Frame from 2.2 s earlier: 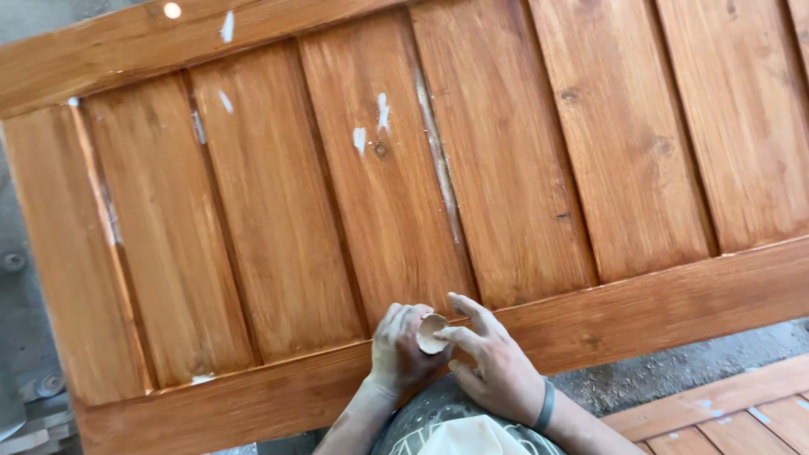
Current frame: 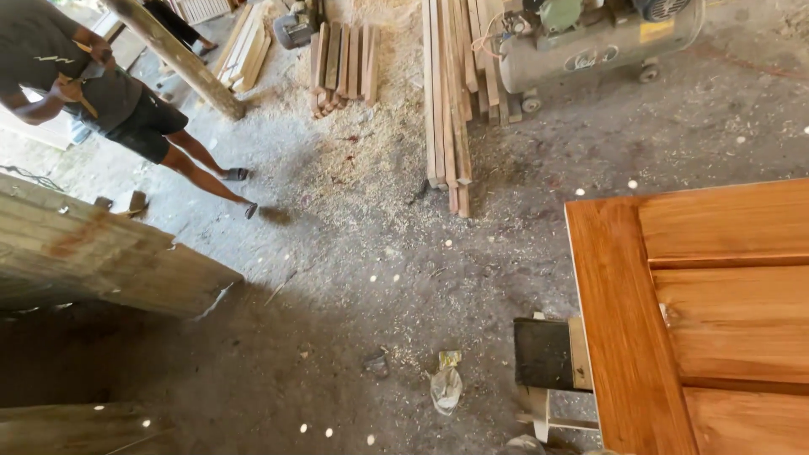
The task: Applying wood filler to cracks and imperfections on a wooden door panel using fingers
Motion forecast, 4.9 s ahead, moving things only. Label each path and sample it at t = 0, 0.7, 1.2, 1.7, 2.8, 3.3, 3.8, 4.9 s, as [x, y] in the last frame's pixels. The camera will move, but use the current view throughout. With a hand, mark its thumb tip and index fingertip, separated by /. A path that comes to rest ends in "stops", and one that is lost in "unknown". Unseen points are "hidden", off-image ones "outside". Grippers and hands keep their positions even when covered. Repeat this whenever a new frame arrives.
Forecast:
small cup of wood filler: hidden outside outside outside [808, 404] outside outside [793, 389]
left hand: [631, 419]/[608, 391] outside outside outside outside outside outside outside/[796, 379]
right hand: [651, 453]/[627, 426] outside outside outside outside outside outside outside

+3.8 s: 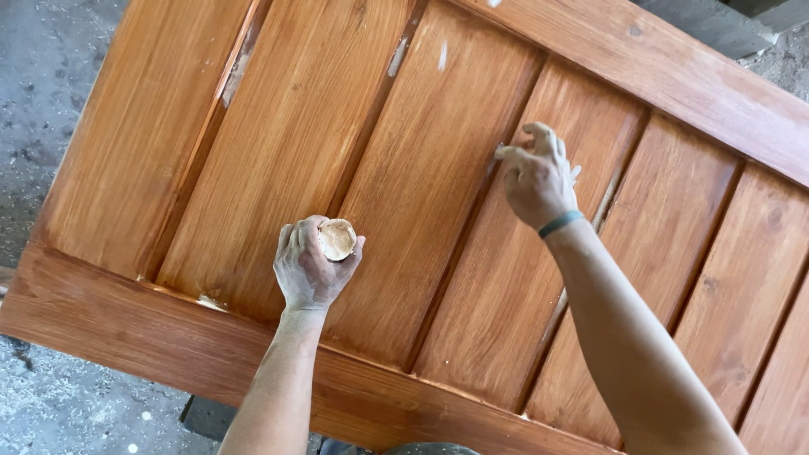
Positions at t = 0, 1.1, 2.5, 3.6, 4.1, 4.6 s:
small cup of wood filler: [336, 239] [324, 237] [527, 291] [530, 291] stops
left hand: [360, 237]/[325, 223] [355, 241]/[317, 227] [551, 291]/[517, 275] [553, 293]/[524, 277] [557, 294]/[526, 278] [561, 293]/[527, 276]
right hand: [520, 169]/[498, 159] [543, 378]/[539, 356] [720, 286]/[707, 274] [734, 309]/[715, 291] [723, 325]/[706, 312] [692, 336]/[674, 318]

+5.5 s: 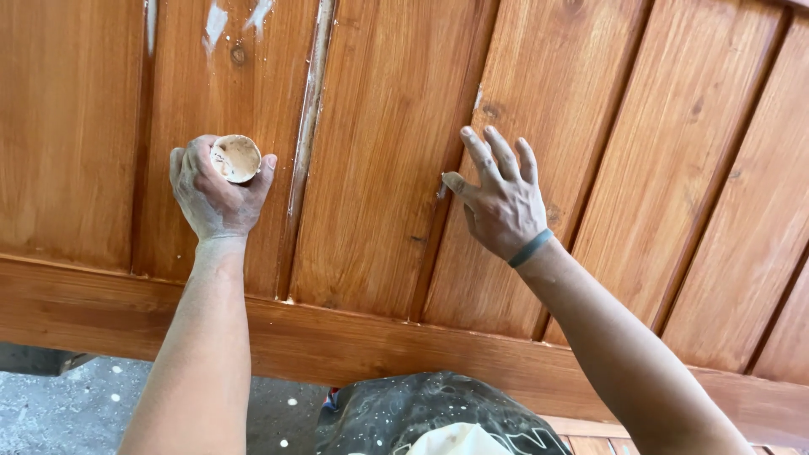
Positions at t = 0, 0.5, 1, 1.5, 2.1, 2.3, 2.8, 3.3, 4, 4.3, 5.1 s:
small cup of wood filler: [235, 159] [231, 165] [312, 285] [404, 367] [244, 314] [246, 311] [245, 314] [244, 313] stops
left hand: [275, 158]/[221, 144] [274, 166]/[219, 153] [350, 282]/[306, 244] [413, 362]/[396, 345] [281, 301]/[235, 295] [282, 299]/[233, 293] [279, 303]/[231, 296] [280, 302]/[229, 294] [279, 295]/[231, 290] stops
right hand: [470, 191]/[447, 179] [465, 193]/[443, 187] [437, 335]/[425, 310] [427, 407]/[405, 391] [444, 293]/[419, 264] [440, 292]/[416, 262] [434, 300]/[410, 277] [433, 292]/[413, 269] [553, 281]/[538, 249] [543, 273]/[528, 239] [542, 281]/[524, 251]

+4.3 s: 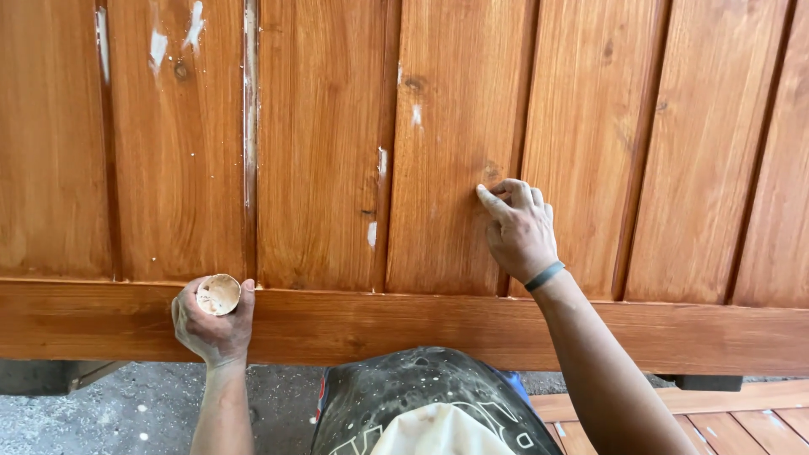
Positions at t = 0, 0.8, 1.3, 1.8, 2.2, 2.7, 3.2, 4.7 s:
small cup of wood filler: [219, 294] [218, 293] [217, 294] [219, 294] [219, 292] [218, 293] [217, 292] [391, 310]
left hand: [252, 279]/[205, 280] [252, 278]/[205, 278] [252, 278]/[204, 277] [253, 279]/[204, 278] [253, 278]/[205, 277] [253, 278]/[205, 276] [253, 275]/[203, 276] [414, 313]/[388, 283]
right hand: [498, 222]/[479, 192] [500, 230]/[478, 204] [496, 236]/[478, 214] [492, 241]/[471, 213] [491, 237]/[469, 214] [492, 243]/[470, 217] [522, 222]/[500, 200] [486, 336]/[461, 310]

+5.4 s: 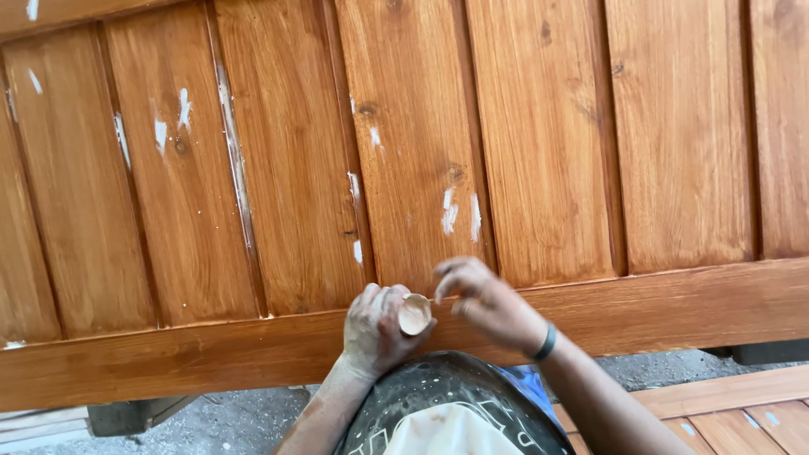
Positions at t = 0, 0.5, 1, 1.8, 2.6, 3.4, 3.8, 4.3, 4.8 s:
small cup of wood filler: [413, 315] [352, 306] stops
left hand: [423, 312]/[403, 298] [376, 307]/[347, 290] stops
right hand: [461, 303]/[445, 299] [472, 187]/[453, 167] [481, 191]/[461, 183] [483, 198]/[467, 192] [520, 201]/[506, 195] [564, 258]/[540, 248] [550, 291]/[528, 276] [550, 290]/[529, 278] [622, 233]/[600, 217]

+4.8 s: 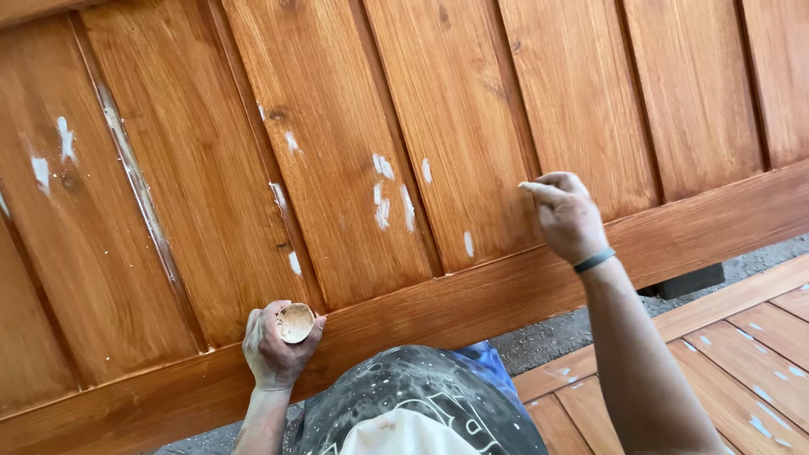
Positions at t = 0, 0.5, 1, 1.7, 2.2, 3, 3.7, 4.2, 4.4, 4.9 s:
right hand: [545, 202]/[524, 190] [533, 193]/[525, 189] [535, 185]/[522, 180] [540, 195]/[522, 195] [543, 194]/[521, 188] [554, 191]/[533, 181] [540, 211]/[519, 196] [550, 198]/[531, 186] [544, 199]/[528, 193] [550, 210]/[534, 207]

